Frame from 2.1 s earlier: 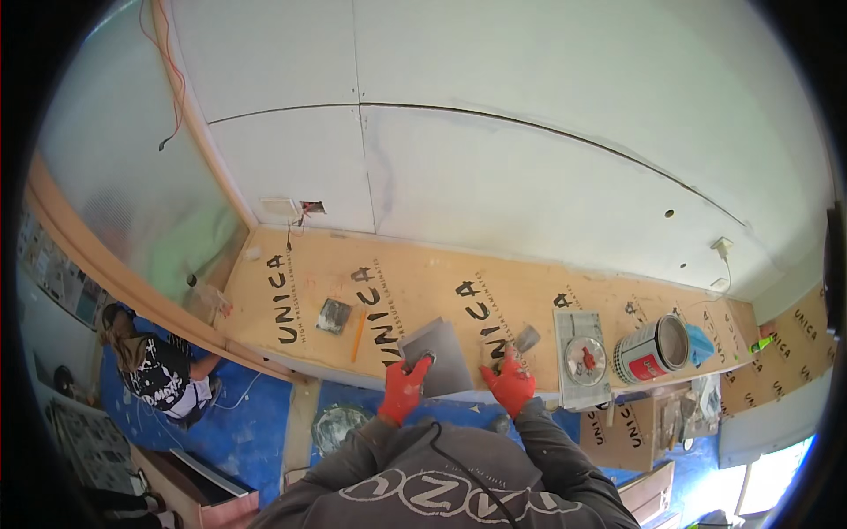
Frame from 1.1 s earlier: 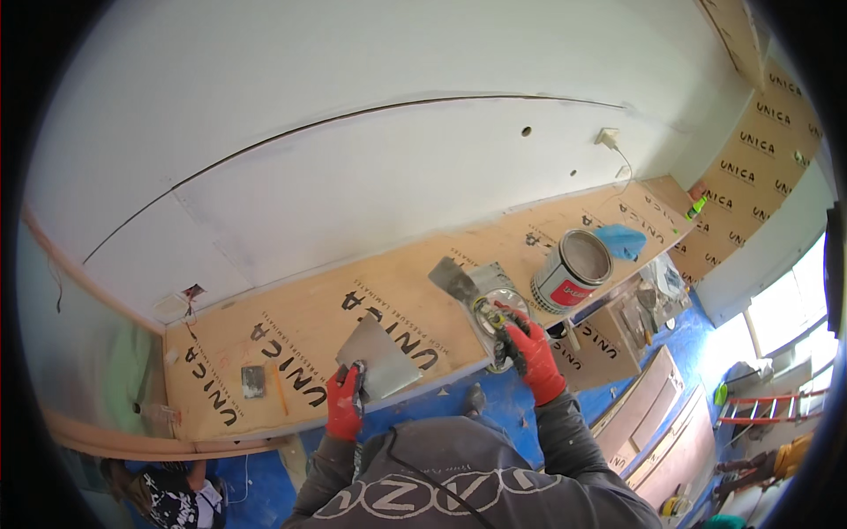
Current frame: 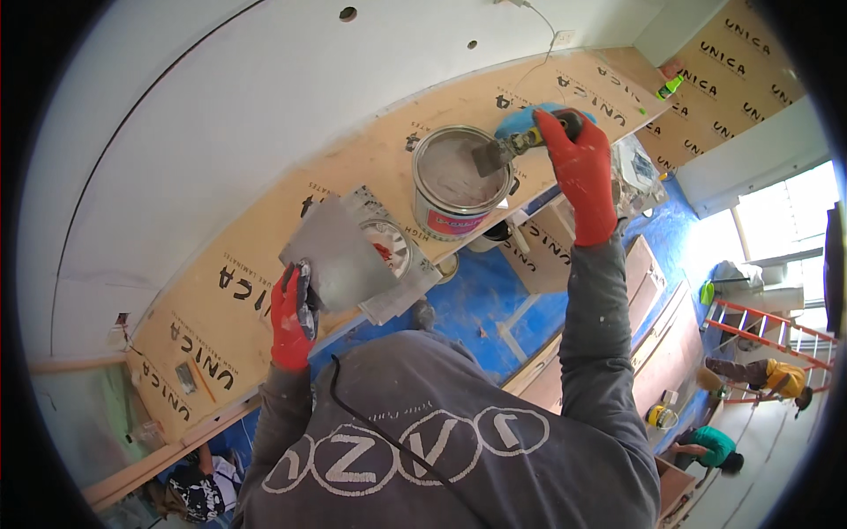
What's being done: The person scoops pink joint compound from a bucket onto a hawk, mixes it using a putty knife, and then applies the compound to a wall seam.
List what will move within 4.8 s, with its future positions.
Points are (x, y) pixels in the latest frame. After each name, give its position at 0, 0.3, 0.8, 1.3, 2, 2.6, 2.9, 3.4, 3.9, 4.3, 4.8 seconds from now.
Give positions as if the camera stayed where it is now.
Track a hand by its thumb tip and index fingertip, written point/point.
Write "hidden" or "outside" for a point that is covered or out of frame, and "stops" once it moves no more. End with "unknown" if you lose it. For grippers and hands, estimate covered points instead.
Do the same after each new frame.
putty knife with yellow-black handle: (521, 142) (510, 143) (499, 155) (528, 152) (550, 153) (516, 186) (521, 189) (539, 194) (516, 172) (500, 169) (499, 166)
flat steel scraper plate: (339, 255) (342, 239) (333, 245) (386, 196) (447, 163) (425, 163) (417, 171) (416, 179) (383, 177) (365, 184) (366, 192)
flat steel scraper plate: (302, 227) (295, 223) (289, 226) (326, 180) hidden hidden hidden hidden (334, 157) (315, 165) (317, 172)
left hand: (307, 287)/(304, 263) (308, 262)/(316, 255) (300, 265)/(307, 266) (348, 195)/(358, 193) (400, 162)/(413, 154) (377, 205)/(379, 155) (386, 224)/(380, 170) (390, 226)/(387, 179) (343, 188)/(353, 181) (327, 201)/(337, 191) (327, 208)/(336, 199)
right hand: (542, 116)/(545, 127) (512, 119)/(529, 128) (514, 128)/(517, 147) (585, 139)/(566, 143) (623, 196)/(615, 165) (565, 235)/(556, 197) (575, 237)/(560, 197) (597, 248)/(590, 208) (542, 193)/(553, 181) (511, 151)/(527, 137) (501, 148)/(518, 147)

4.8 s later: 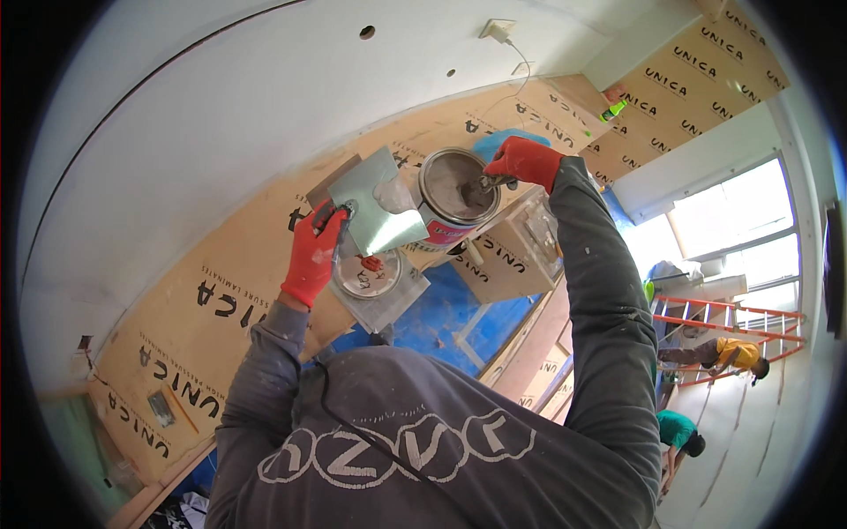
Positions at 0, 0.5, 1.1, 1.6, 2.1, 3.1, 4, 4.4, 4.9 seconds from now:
putty knife with yellow-black handle: (484, 184) (510, 190) (562, 177) (514, 198) (514, 197) (493, 228) (511, 222) (479, 169) (476, 166)
flat steel scraper plate: (377, 202) (395, 204) (454, 182) (449, 178) (430, 185) (474, 175) (453, 203) (355, 189) (336, 205)
flat steel scraper plate: (330, 180) (350, 184) hidden hidden hidden hidden hidden hidden hidden
left hand: (341, 215)/(345, 208) (359, 206)/(361, 201) (412, 170)/(424, 169) (396, 180)/(411, 167) (405, 228)/(401, 182) (433, 184)/(451, 180) (408, 209)/(418, 185) (321, 216)/(323, 191) (316, 244)/(310, 213)
right hand: (489, 168)/(500, 167) (532, 183)/(525, 183) (589, 210)/(591, 181) (529, 234)/(532, 205) (537, 234)/(536, 206) (495, 233)/(498, 206) (514, 245)/(516, 222) (485, 190)/(497, 178) (457, 224)/(482, 186)

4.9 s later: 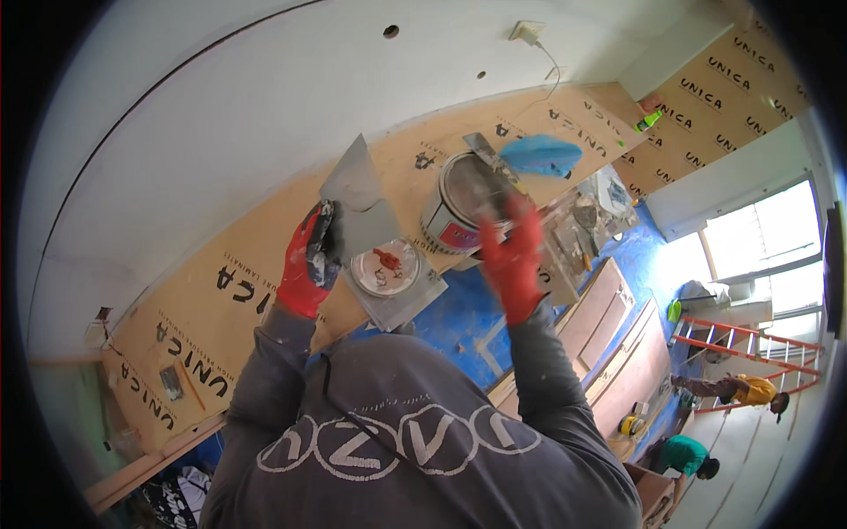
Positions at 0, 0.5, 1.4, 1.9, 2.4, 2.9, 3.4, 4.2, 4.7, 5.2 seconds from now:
flat steel scraper plate: (355, 201) (373, 219) (318, 277) (321, 287) (311, 293) (325, 280) (333, 283) (330, 284) stops
flat steel scraper plate: hidden (394, 266) (445, 267) (411, 270) (406, 276) (422, 278) (415, 296) (392, 278) (396, 270) (385, 278)
left hand: (332, 238)/(328, 207) (348, 266)/(347, 233) (294, 291)/(292, 263) (307, 304)/(293, 266) (300, 307)/(287, 276) (309, 293)/(303, 266) (312, 294)/(312, 269) (318, 296)/(312, 269) (308, 298)/(305, 275) (309, 300)/(305, 273)
right hand: (473, 226)/(502, 190) (372, 296)/(374, 264) (474, 275)/(474, 260) (430, 282)/(417, 265) (423, 286)/(411, 275) (427, 273)/(430, 268) (422, 285)/(420, 282) (392, 278)/(395, 267) (397, 274)/(398, 265) (400, 290)/(396, 284)

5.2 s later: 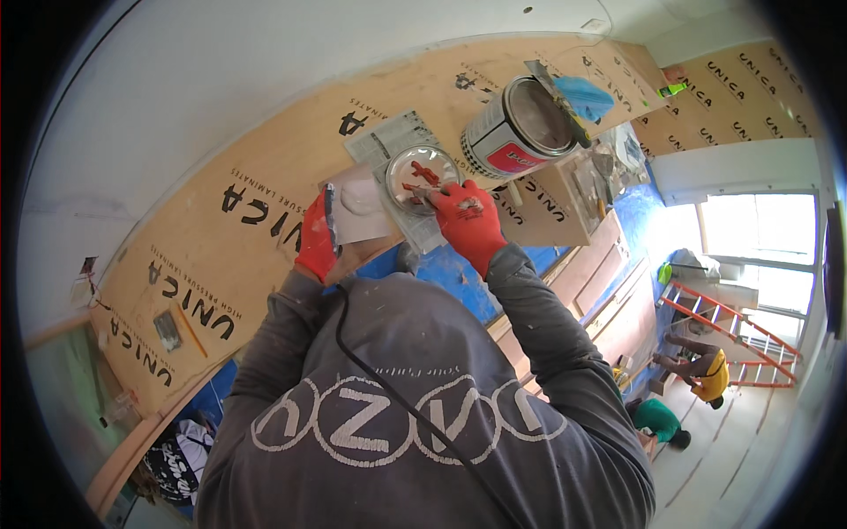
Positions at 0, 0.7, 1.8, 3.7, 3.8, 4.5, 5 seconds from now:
flat steel scraper plate: (357, 206) (369, 218) (394, 186) (420, 169) (415, 165) (402, 131) (450, 122)
flat steel scraper plate: (426, 196) (460, 234) (423, 193) (458, 173) (449, 174) (475, 200) (495, 164)
left hand: (334, 219)/(331, 189) (347, 210)/(349, 194) (376, 199)/(371, 172) (395, 161)/(418, 138) (385, 138)/(436, 134) (376, 158)/(364, 126) (429, 188)/(430, 154)
right hand: (443, 210)/(438, 203) (470, 219)/(464, 215) (434, 215)/(429, 197) (471, 209)/(465, 179) (469, 213)/(461, 184) (501, 201)/(496, 176) (513, 169)/(509, 148)

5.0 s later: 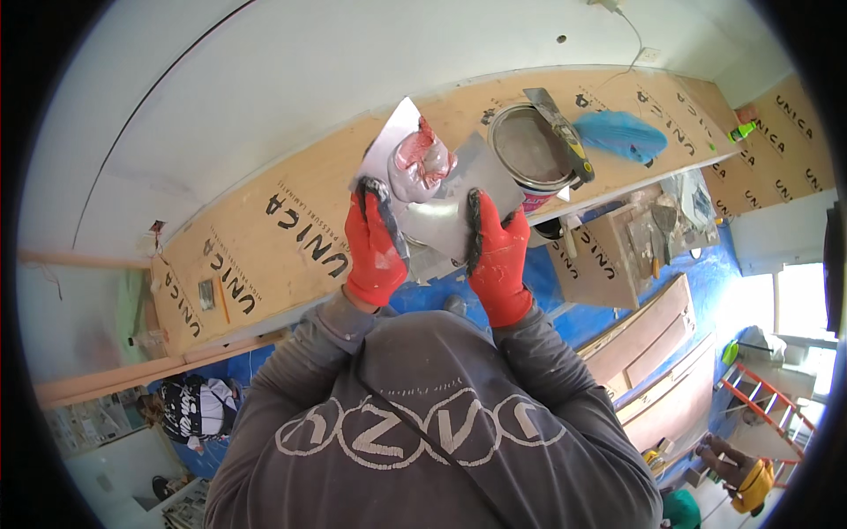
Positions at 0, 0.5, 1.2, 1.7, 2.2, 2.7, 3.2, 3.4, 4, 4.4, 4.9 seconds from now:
flat steel scraper plate: (404, 156) (378, 235) (283, 238) (288, 208) (271, 217) (282, 220) (303, 250) (298, 249) (292, 201) (281, 212) (312, 260)
flat steel scraper plate: (461, 198) (453, 172) (294, 241) (277, 241) (263, 240) (281, 219) (279, 275) (289, 274) (394, 278) (335, 268) (311, 246)
left hand: (389, 217)/(370, 185) (349, 257)/(350, 215) (289, 270)/(259, 223) (276, 251)/(270, 219) (272, 263)/(268, 226) (291, 261)/(265, 235) (299, 285)/(293, 229) (302, 284)/(290, 230) (300, 244)/(262, 204) (290, 262)/(248, 237) (297, 287)/(299, 245)
right hand: (477, 204)/(481, 182) (460, 207)/(475, 174) (328, 274)/(285, 246) (282, 261)/(274, 236) (271, 264)/(273, 243) (286, 251)/(293, 229) (291, 287)/(270, 270) (300, 294)/(276, 273) (390, 303)/(412, 272) (343, 293)/(350, 262) (322, 281)/(318, 246)

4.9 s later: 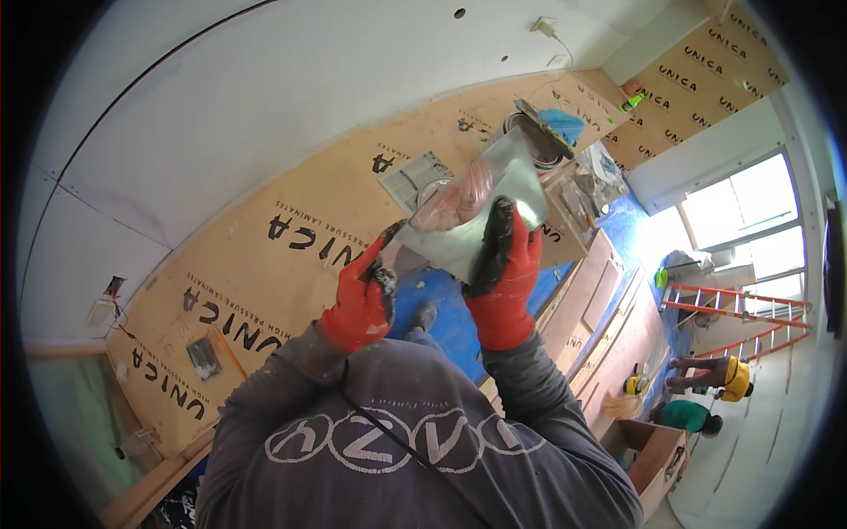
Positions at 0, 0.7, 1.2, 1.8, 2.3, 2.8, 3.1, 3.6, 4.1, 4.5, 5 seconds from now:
flat steel scraper plate: (402, 249) (367, 234) (363, 196) (370, 201) (362, 198) (387, 226) (384, 228) (370, 201) (343, 183) (361, 180) (380, 227)
flat steel scraper plate: (476, 206) (406, 234) (390, 225) (403, 217) (377, 223) (417, 240) (425, 239) (438, 257) (449, 235) (428, 218) (480, 171)
left hand: (393, 280)/(375, 240) (379, 275)/(338, 215) (367, 247)/(350, 210) (378, 256)/(356, 221) (348, 237)/(361, 203) (393, 256)/(357, 210) (384, 262)/(358, 211) (345, 227)/(331, 197) (347, 222)/(303, 194) (361, 234)/(317, 198) (363, 261)/(333, 218)
right hand: (481, 239)/(502, 199) (426, 262)/(401, 236) (395, 259)/(391, 226) (408, 246)/(401, 226) (398, 242)/(391, 210) (419, 267)/(412, 246) (444, 263)/(426, 239) (454, 266)/(449, 232) (455, 246)/(458, 225) (445, 241)/(448, 207) (473, 212)/(486, 173)

